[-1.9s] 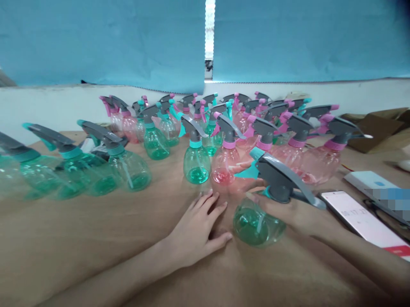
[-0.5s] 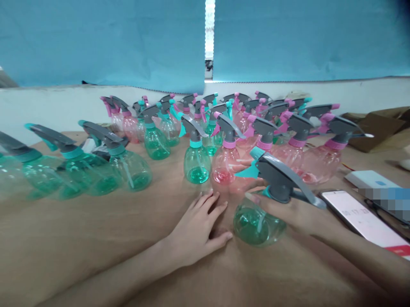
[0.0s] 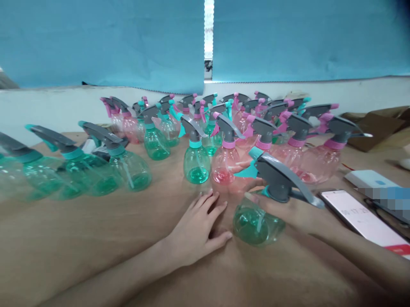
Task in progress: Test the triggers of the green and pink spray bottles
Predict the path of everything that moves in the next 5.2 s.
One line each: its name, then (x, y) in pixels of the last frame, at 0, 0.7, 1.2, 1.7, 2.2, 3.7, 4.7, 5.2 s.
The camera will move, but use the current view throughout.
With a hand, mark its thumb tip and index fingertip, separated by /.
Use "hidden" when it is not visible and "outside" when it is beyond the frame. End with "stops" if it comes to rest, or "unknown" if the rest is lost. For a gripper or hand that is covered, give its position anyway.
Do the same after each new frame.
green spray bottle: (265, 208) (266, 210) (264, 209) (218, 209) (158, 185) (160, 159) stops
green spray bottle: (196, 157) (196, 157) (196, 157) (196, 157) (196, 157) (212, 192) (260, 207) (265, 212)
right hand: (248, 193)/(246, 195) (249, 195)/(242, 197) (244, 195)/(241, 188) (192, 201)/(195, 184) (145, 191)/(155, 155) (203, 163)/(199, 143) (268, 197)/(284, 206) (266, 196)/(275, 202)

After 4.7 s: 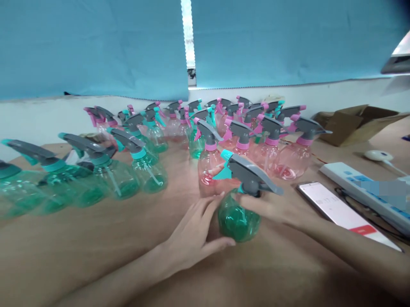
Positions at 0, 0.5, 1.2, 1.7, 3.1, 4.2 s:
left hand: (233, 245)/(225, 197) (211, 234)/(213, 201) (212, 232)/(214, 203) (211, 228)/(214, 207) (211, 227)/(213, 204) (212, 228)/(214, 204)
right hand: (240, 194)/(252, 201) (241, 193)/(248, 198) (229, 191)/(223, 194) (217, 191)/(216, 189) (229, 189)/(226, 197) (224, 187)/(224, 192)

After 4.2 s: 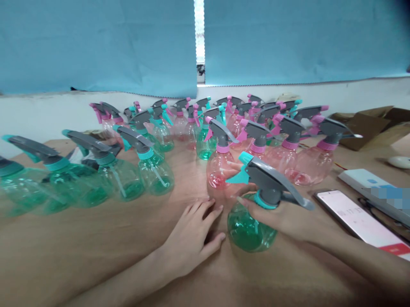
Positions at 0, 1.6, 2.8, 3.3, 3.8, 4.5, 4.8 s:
right hand: (242, 195)/(242, 200) (244, 196)/(239, 201) (242, 196)/(247, 204) (242, 194)/(246, 201) (245, 197)/(245, 205) (241, 195)/(251, 206) (243, 195)/(245, 203)

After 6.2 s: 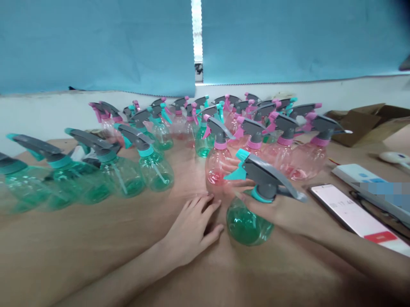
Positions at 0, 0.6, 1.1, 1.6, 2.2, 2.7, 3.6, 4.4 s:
green spray bottle: (254, 207) (250, 208) (229, 202) (187, 173) (183, 163) (184, 159) stops
pink spray bottle: (220, 158) (220, 158) (220, 158) (220, 158) (220, 158) (215, 160) (219, 163) (228, 184)
left hand: (221, 227)/(222, 204) (220, 226)/(221, 205) (194, 236)/(197, 212) (173, 240)/(179, 218) (174, 238)/(179, 217) (174, 237)/(179, 216) (207, 199)/(209, 184) (217, 213)/(209, 179)
right hand: (239, 191)/(232, 191) (232, 218)/(248, 213) (218, 219)/(235, 208) (170, 186)/(194, 168) (168, 173)/(193, 154) (198, 177)/(209, 164) (222, 173)/(224, 155) (224, 200)/(221, 173)

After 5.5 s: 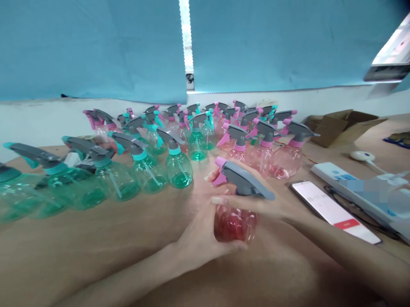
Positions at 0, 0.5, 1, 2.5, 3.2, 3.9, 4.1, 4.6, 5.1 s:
pink spray bottle: (238, 210) (227, 207) (220, 211) (224, 192) stops
left hand: (249, 250)/(233, 193) (242, 245)/(222, 193) (236, 250)/(216, 193) (213, 232)/(209, 202) (213, 228)/(211, 204) stops
right hand: (219, 204)/(216, 180) (208, 194)/(200, 184) (205, 204)/(195, 192) (217, 184)/(202, 171) (219, 184)/(218, 183) (221, 185)/(219, 183) (220, 184)/(215, 183) (217, 181)/(215, 181) (219, 182)/(217, 181)

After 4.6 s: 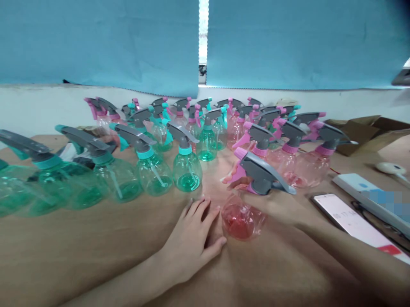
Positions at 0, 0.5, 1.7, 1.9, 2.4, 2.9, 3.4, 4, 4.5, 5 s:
right hand: (237, 190)/(234, 188) (240, 190)/(237, 189) (234, 185)/(235, 188) (236, 185)/(235, 189) (238, 188)/(238, 190) (239, 189)/(236, 189) (236, 185)/(235, 189) (233, 185)/(235, 186) (232, 184)/(243, 188) (236, 187)/(246, 194)

